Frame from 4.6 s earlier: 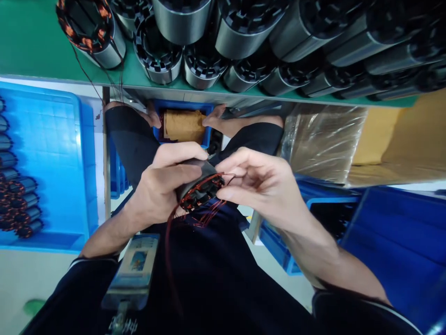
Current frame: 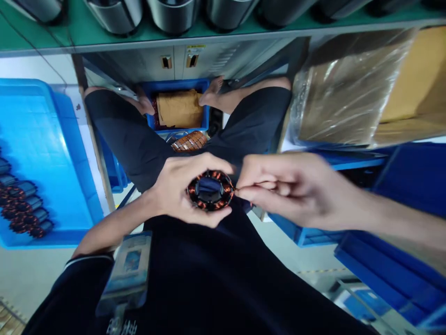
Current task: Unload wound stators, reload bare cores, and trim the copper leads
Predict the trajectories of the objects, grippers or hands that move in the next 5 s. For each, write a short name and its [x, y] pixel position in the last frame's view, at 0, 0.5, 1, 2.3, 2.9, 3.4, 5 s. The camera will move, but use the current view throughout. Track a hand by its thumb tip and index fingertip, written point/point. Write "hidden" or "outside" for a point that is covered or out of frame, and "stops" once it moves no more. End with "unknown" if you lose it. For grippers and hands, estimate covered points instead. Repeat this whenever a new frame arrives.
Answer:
copper-wound stator: [210, 191] [186, 186] [161, 182] outside outside stops
copper-wound stator: hidden hidden hidden [4, 175] [121, 162] [153, 153] [180, 162]
left hand: [231, 208]/[234, 183] [231, 196]/[241, 194] [173, 210]/[175, 179] outside [194, 186]/[118, 89] [249, 212]/[196, 80] [226, 203]/[196, 122]
right hand: [234, 190]/[257, 197] [255, 209]/[251, 213] [267, 159]/[246, 174] [48, 194]/[65, 202] unknown

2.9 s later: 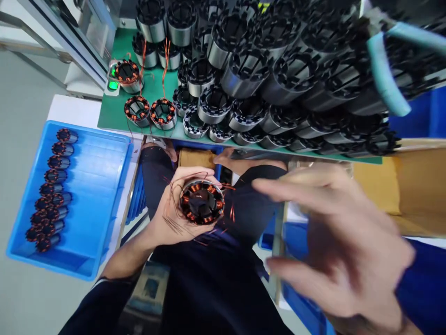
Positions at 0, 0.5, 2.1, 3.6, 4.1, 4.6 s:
copper-wound stator: [202, 201] [213, 200] [226, 208] [218, 191] [212, 199] [228, 231]
left hand: [228, 224]/[213, 176] [261, 244]/[235, 171] [246, 241]/[234, 190] [222, 218]/[223, 179] [240, 226]/[229, 191] [238, 259]/[246, 206]
right hand: [243, 237]/[238, 184] [245, 217]/[232, 192] [246, 226]/[242, 205] [222, 222]/[230, 219] [228, 227]/[238, 223] [240, 218]/[238, 218]

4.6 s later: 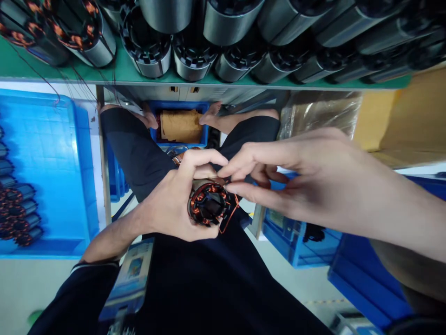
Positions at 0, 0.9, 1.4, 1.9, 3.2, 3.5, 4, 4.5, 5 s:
copper-wound stator: [208, 203] [187, 177] [178, 182] [188, 184] [212, 197] [215, 193] [207, 201] [100, 179] [24, 189]
left hand: [222, 229]/[229, 169] [216, 197]/[200, 155] [203, 185]/[192, 164] [200, 187]/[199, 172] [231, 211]/[226, 200] [224, 202]/[227, 186] [224, 217]/[218, 201] [81, 171]/[118, 166] [1, 196]/[39, 173]
right hand: [222, 187]/[219, 186] [227, 199]/[215, 200] [245, 181]/[234, 171] [218, 168]/[222, 166] [227, 203]/[248, 215] [267, 197]/[258, 180] [239, 205]/[252, 219] [121, 140]/[134, 149] outside

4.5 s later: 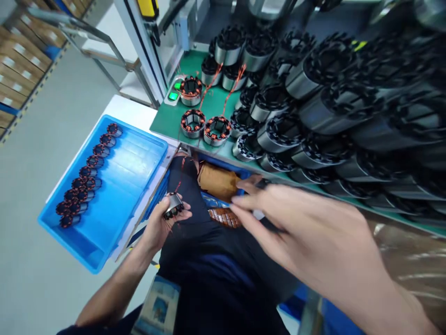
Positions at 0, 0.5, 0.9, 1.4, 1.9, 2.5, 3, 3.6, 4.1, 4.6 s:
copper-wound stator: [173, 206] [129, 189] [154, 129] [173, 114] stops
copper-wound stator: [191, 91] [182, 90] [164, 227] [251, 243] [266, 230] [274, 232] [283, 241] [313, 264] [280, 234] [269, 236]
left hand: [172, 196]/[181, 199] [122, 189]/[136, 180] [164, 136]/[153, 115] [208, 206]/[209, 155] [266, 253]/[256, 203] [274, 258]/[269, 207] [281, 239]/[257, 219] [306, 280]/[288, 248] [321, 264]/[283, 204] [255, 252]/[268, 226]
right hand: [239, 202]/[241, 210] [185, 91]/[190, 96] [173, 244]/[188, 244] [243, 246]/[250, 258] [319, 278]/[352, 217] [305, 291]/[288, 284] [259, 310]/[252, 312] [303, 281]/[303, 260] [285, 273]/[291, 273] [270, 286]/[276, 292]

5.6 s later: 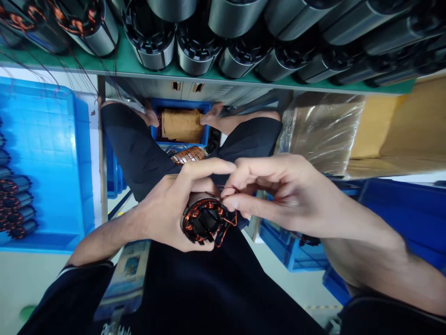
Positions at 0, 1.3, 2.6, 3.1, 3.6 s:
copper-wound stator: [203, 218] [178, 184] [195, 177] [203, 202] hidden
left hand: [213, 264]/[236, 173] [231, 183]/[207, 136] [170, 160]/[188, 213] [226, 206]/[222, 205] [225, 204]/[225, 219]
right hand: [219, 225]/[230, 209] [219, 214]/[218, 189] [208, 186]/[224, 197] [229, 197]/[247, 211] [226, 219]/[231, 223]

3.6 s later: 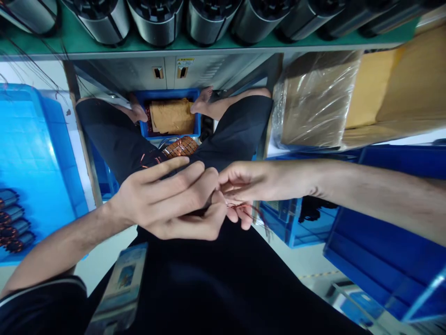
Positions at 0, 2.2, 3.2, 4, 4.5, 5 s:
copper-wound stator: hidden [168, 153] [132, 135] [145, 129] [148, 127] [154, 135]
blue-handled wire cutters: hidden [265, 88] [190, 166] [170, 140] [165, 122] [183, 127]
left hand: [211, 191]/[214, 208] [188, 164]/[177, 141] [143, 152]/[134, 152] unknown
right hand: [211, 208]/[221, 210] [188, 121]/[185, 131] [188, 172]/[157, 154] [162, 144]/[162, 148] [153, 121]/[166, 131] [160, 145]/[168, 147]

